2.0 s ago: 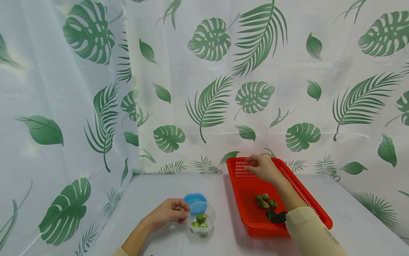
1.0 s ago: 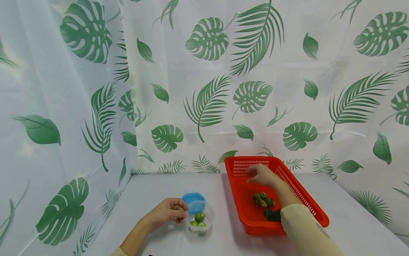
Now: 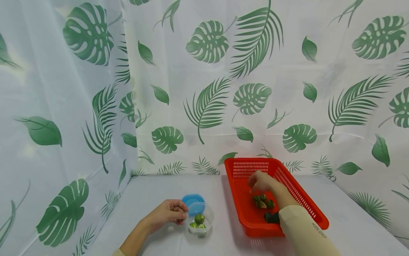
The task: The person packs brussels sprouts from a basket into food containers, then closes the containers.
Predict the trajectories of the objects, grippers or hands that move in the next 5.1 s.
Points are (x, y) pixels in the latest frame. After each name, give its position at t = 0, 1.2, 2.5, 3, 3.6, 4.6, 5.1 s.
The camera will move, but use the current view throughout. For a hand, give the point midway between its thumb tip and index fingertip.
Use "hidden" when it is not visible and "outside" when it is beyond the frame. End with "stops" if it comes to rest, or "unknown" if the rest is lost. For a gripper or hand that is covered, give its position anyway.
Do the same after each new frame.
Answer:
green brussels sprout: (263, 198) (263, 197) (255, 194) (251, 189) (246, 178) (239, 165) (232, 161)
right hand: (255, 188) (260, 196) (257, 194) (254, 190) (249, 179) (243, 164) (235, 161)

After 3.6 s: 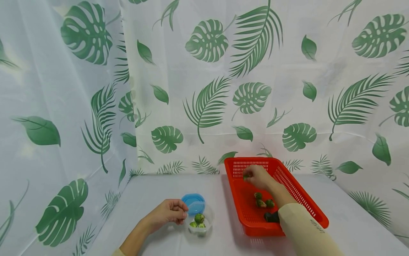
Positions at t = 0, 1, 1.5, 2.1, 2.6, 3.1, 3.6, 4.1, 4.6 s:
green brussels sprout: (246, 178) (239, 164) (231, 160) (224, 158) (219, 157) (214, 159) (210, 163) (207, 167) (206, 171)
right hand: (249, 178) (242, 164) (235, 161) (228, 158) (224, 157) (219, 158) (215, 164) (212, 167) (211, 170)

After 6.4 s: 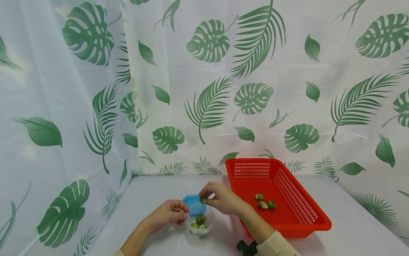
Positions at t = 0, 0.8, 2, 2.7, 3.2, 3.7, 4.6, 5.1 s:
green brussels sprout: (203, 200) (204, 208) (205, 216) (207, 218) (207, 222) stops
right hand: (208, 200) (209, 207) (211, 213) (211, 214) (212, 213) (210, 211) (205, 197) (206, 191)

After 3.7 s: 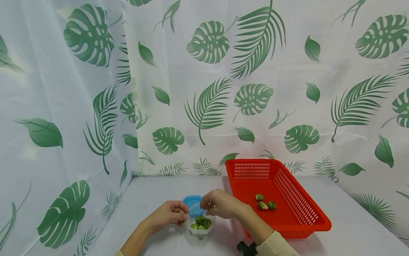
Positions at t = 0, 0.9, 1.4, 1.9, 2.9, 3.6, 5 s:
right hand: (210, 212) (205, 198) (206, 192) (209, 183) (224, 167) (234, 162) (251, 164)

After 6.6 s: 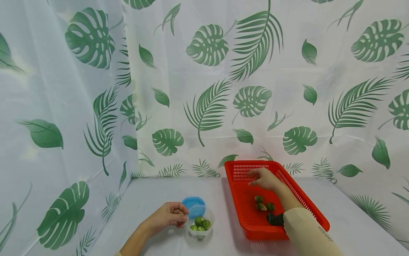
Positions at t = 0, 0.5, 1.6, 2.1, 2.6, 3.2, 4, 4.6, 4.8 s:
right hand: (254, 180) (255, 186) (258, 193) (260, 197) (260, 199) (260, 200) (260, 200) (259, 198) (258, 197)

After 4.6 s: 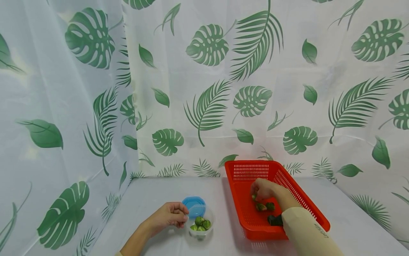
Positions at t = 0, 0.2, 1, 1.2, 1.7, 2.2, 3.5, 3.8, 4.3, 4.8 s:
green brussels sprout: (254, 197) (254, 196) (251, 184) (250, 181) (248, 177) (247, 173) (223, 163) (219, 163) (211, 168) (205, 173)
right hand: (259, 198) (259, 197) (254, 185) (253, 183) (252, 177) (251, 173) (229, 163) (225, 163) (218, 167) (212, 172)

